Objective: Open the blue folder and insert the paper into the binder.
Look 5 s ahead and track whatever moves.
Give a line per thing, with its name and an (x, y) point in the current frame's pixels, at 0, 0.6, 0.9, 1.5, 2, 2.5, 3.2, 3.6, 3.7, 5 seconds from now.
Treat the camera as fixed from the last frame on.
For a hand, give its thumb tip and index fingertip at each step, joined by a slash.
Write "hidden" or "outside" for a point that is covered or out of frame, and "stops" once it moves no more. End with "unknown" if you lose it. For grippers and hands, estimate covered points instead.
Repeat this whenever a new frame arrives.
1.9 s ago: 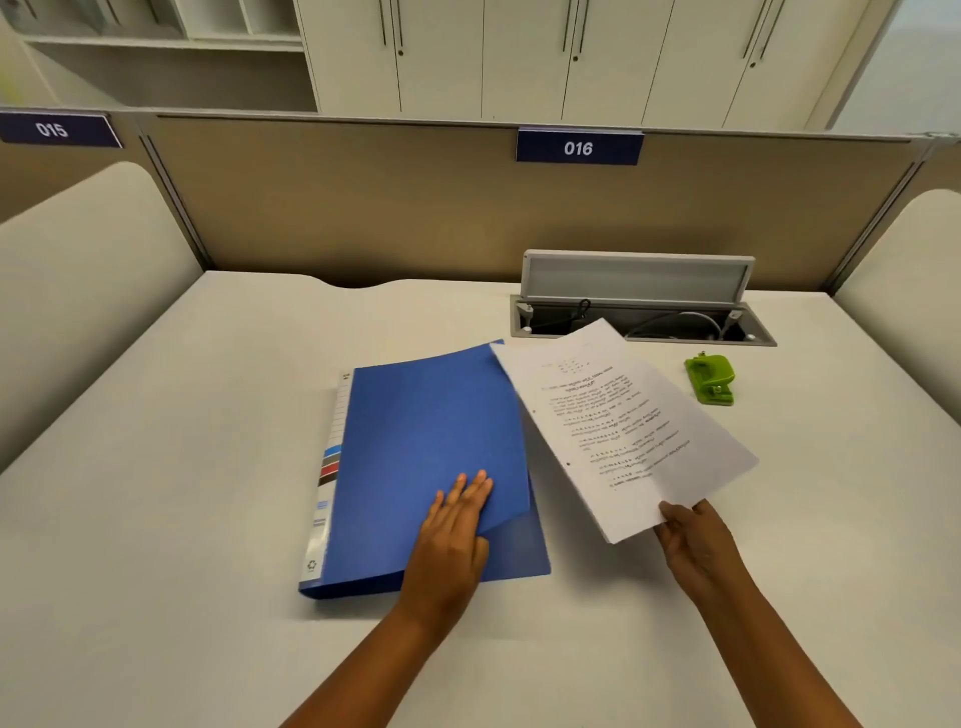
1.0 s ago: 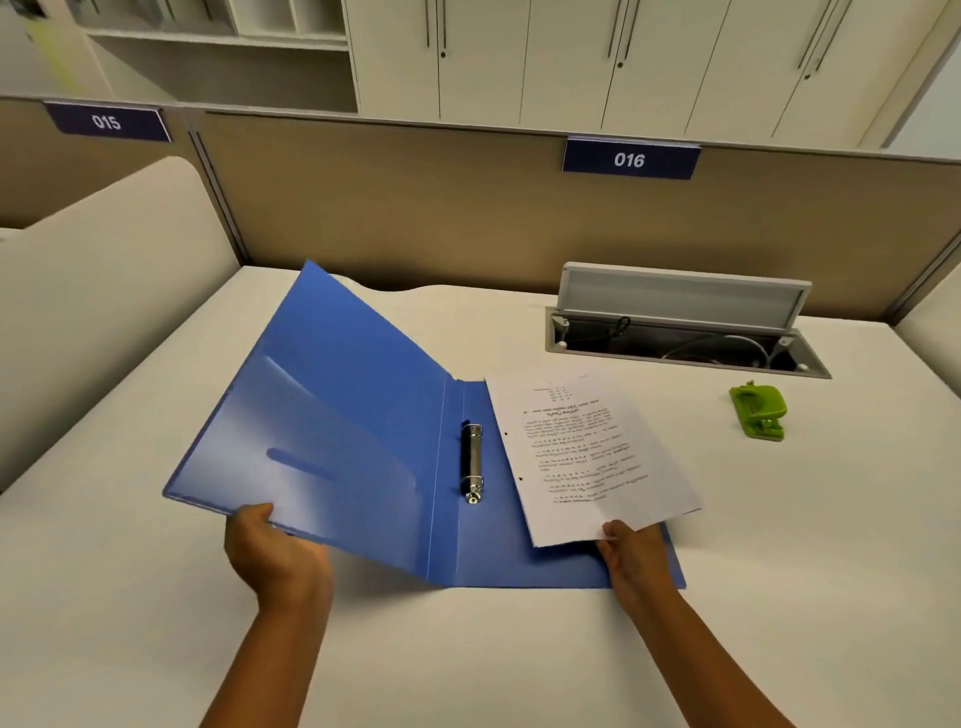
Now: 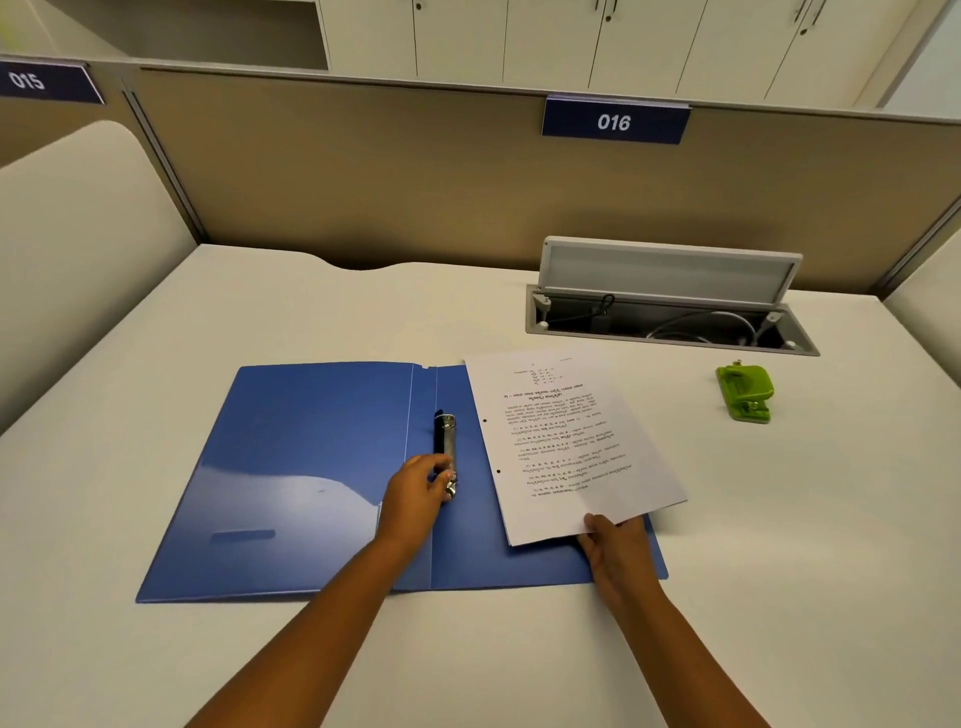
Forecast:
stack of printed white papers: (568, 443) (569, 441) (568, 440) (556, 422) (541, 424) (536, 411) (544, 430) (532, 427) (531, 427) (536, 452)
left hand: (447, 467)/(447, 454) (446, 465)/(451, 466) (456, 464)/(457, 468) (438, 441)/(441, 450) (447, 418)/(452, 431) (453, 420)/(452, 434) (464, 429)/(441, 445) (457, 461)/(435, 469) (455, 464)/(437, 473) (456, 479)/(450, 473)
right hand: (583, 513)/(609, 483) (585, 512)/(611, 483) (584, 512)/(610, 483) (572, 502)/(594, 472) (553, 499)/(582, 475) (550, 496)/(577, 473) (546, 502)/(583, 475) (523, 506)/(562, 474) (519, 508)/(559, 474) (603, 543)/(630, 517)

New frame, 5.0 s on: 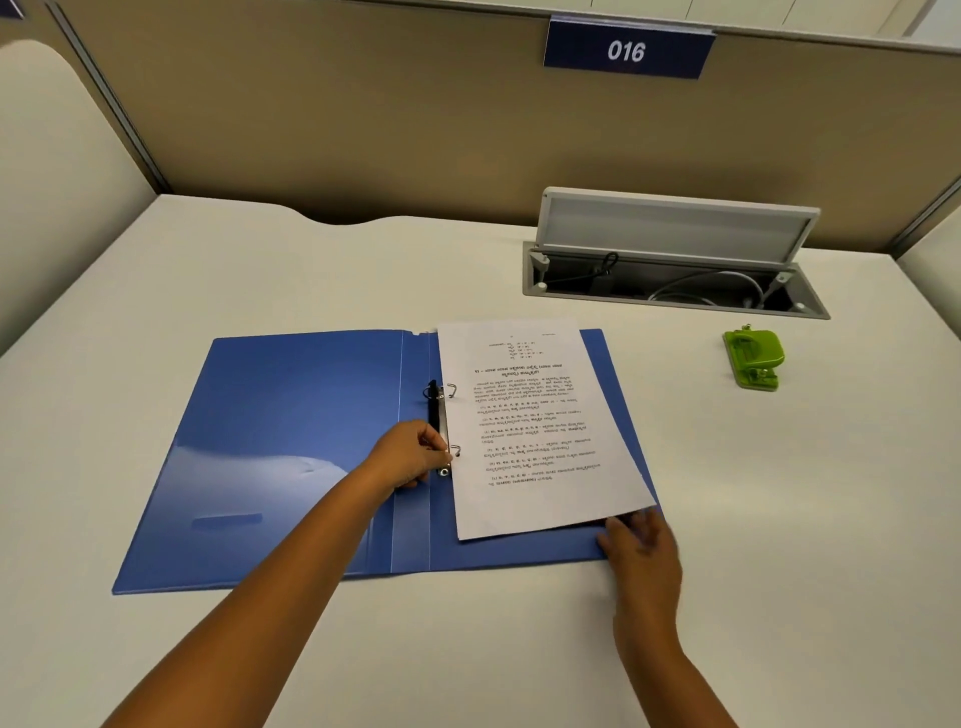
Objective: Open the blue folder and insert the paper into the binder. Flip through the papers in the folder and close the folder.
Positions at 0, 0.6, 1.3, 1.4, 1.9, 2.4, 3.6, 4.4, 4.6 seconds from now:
left hand: (450, 454)/(444, 449) (406, 467)/(407, 451) (412, 481)/(410, 457) (410, 482)/(411, 456) (415, 485)/(413, 456) (418, 487)/(415, 453) (566, 543)/(537, 470) (533, 507)/(540, 488) (520, 494)/(515, 488)
right hand: (606, 521)/(633, 493) (490, 499)/(521, 458) (474, 474)/(484, 428) (476, 478)/(481, 429) (467, 487)/(474, 436) (456, 486)/(471, 436) (665, 460)/(656, 450) (706, 455)/(680, 455) (708, 454)/(682, 455)

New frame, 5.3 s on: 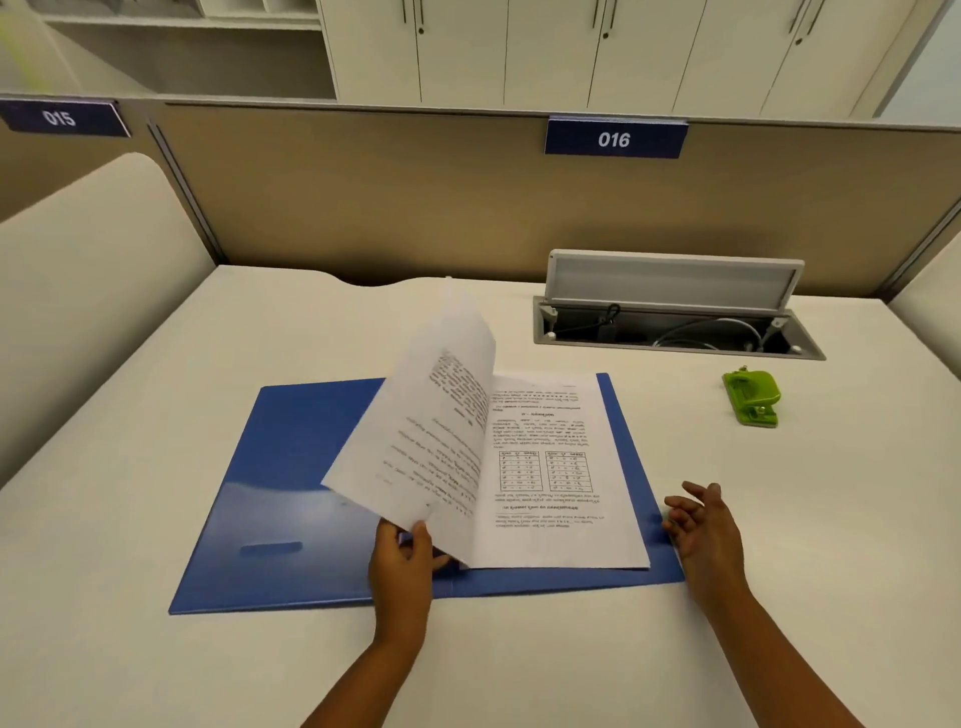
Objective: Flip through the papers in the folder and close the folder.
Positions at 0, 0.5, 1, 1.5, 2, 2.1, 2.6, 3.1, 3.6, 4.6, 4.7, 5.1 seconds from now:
stack of printed white papers: (503, 465) (462, 470) (461, 470) (461, 470) (461, 470) (461, 470) (461, 470) (461, 470) (463, 470) (471, 467) (470, 467) (458, 469)
left hand: (424, 522)/(412, 501) (370, 552)/(353, 534) (456, 550)/(439, 579) (524, 554)/(534, 520) (535, 551)/(532, 507) (535, 550)/(532, 508) (536, 550)/(531, 504) (537, 548)/(530, 502) (549, 554)/(530, 501) (441, 540)/(433, 532) (425, 541)/(418, 535) (380, 548)/(374, 539)
right hand: (716, 481)/(682, 483) (713, 485)/(682, 486) (692, 490)/(680, 485) (684, 491)/(678, 481) (684, 494)/(677, 482) (684, 496)/(676, 483) (569, 556)/(611, 517) (564, 556)/(614, 526) (576, 554)/(616, 510) (538, 563)/(562, 499) (538, 566)/(568, 501) (532, 570)/(552, 504)

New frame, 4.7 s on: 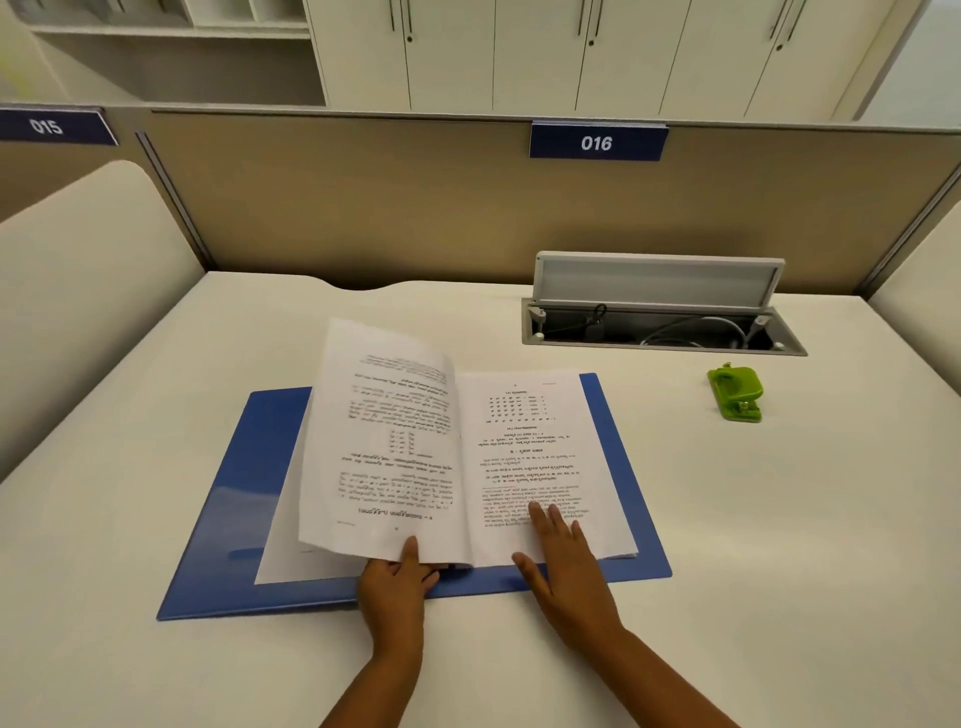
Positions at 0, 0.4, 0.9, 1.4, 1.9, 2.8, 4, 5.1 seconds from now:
left hand: (413, 538)/(407, 533) (369, 547)/(363, 537) (516, 556)/(508, 584) (507, 545)/(491, 503) (514, 549)/(495, 503) (514, 522)/(499, 528) (416, 533)/(408, 519) (385, 531)/(368, 529)
right hand: (524, 559)/(554, 496) (519, 564)/(539, 499) (543, 539)/(565, 499) (545, 569)/(588, 520) (535, 559)/(562, 561) (636, 506)/(585, 501) (637, 509)/(591, 499) (612, 509)/(596, 491)

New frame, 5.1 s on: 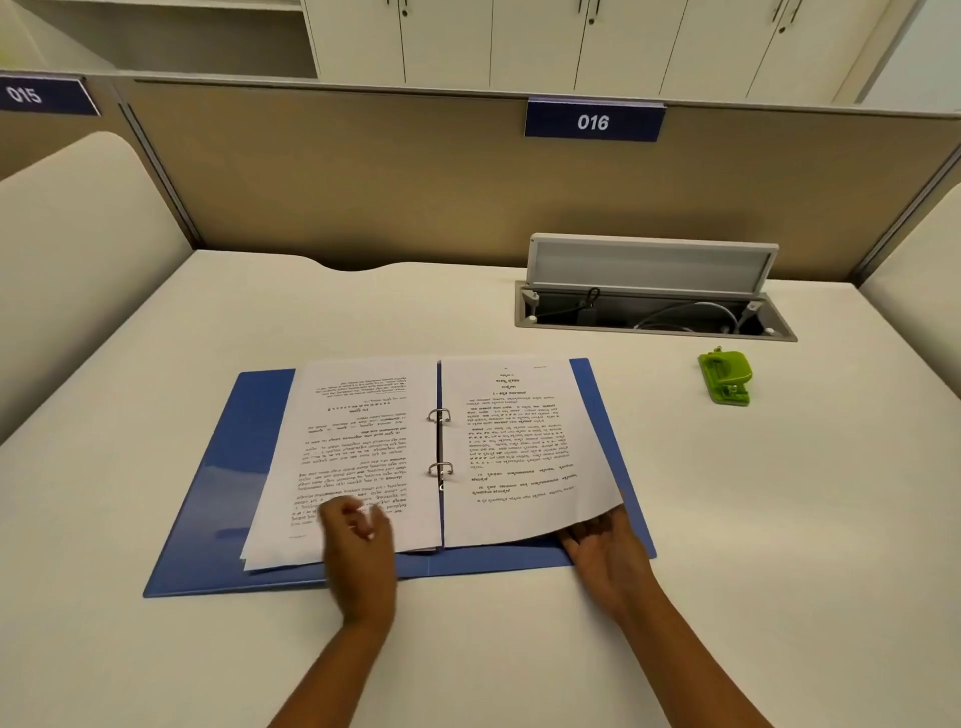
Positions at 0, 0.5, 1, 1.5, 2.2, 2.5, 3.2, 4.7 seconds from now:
stack of printed white papers: (440, 453) (441, 455) (434, 455) (412, 455) (358, 454) (350, 457) (341, 452) (383, 448)
left hand: (377, 508)/(359, 506) (548, 569)/(559, 549) (496, 499)/(501, 485) (470, 489)/(459, 482) (352, 529)/(325, 517) (334, 535)/(320, 531) (277, 514)/(280, 519) (274, 524)/(258, 502)
right hand: (601, 488)/(586, 471) (602, 489)/(574, 477) (613, 489)/(575, 480) (616, 492)/(578, 480) (610, 489)/(569, 481) (618, 489)/(572, 481) (387, 523)/(416, 472) (448, 453)/(438, 458)

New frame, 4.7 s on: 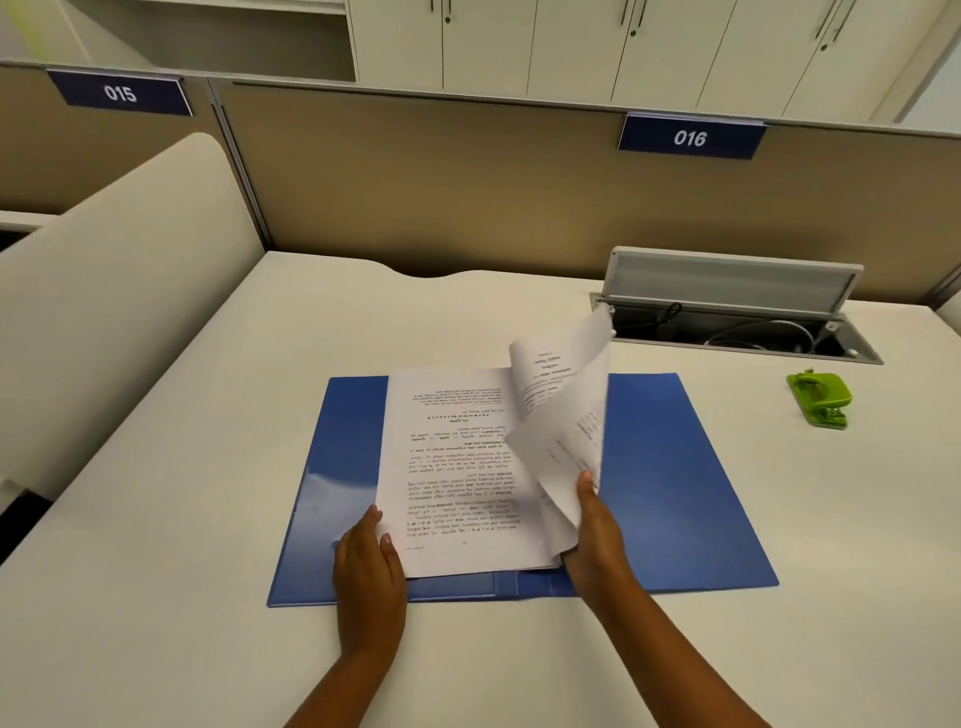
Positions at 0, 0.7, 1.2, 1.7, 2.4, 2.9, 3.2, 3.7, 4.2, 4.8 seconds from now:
stack of printed white papers: (497, 462) (541, 465) stops
right hand: (576, 471)/(556, 475) (676, 486)/(656, 480) (441, 506)/(494, 439) (400, 545)/(456, 490) (485, 474)/(493, 470) (674, 492)/(656, 490) (735, 527)/(705, 514) (466, 518)/(512, 463) (414, 544)/(463, 475) (440, 517)/(459, 475)

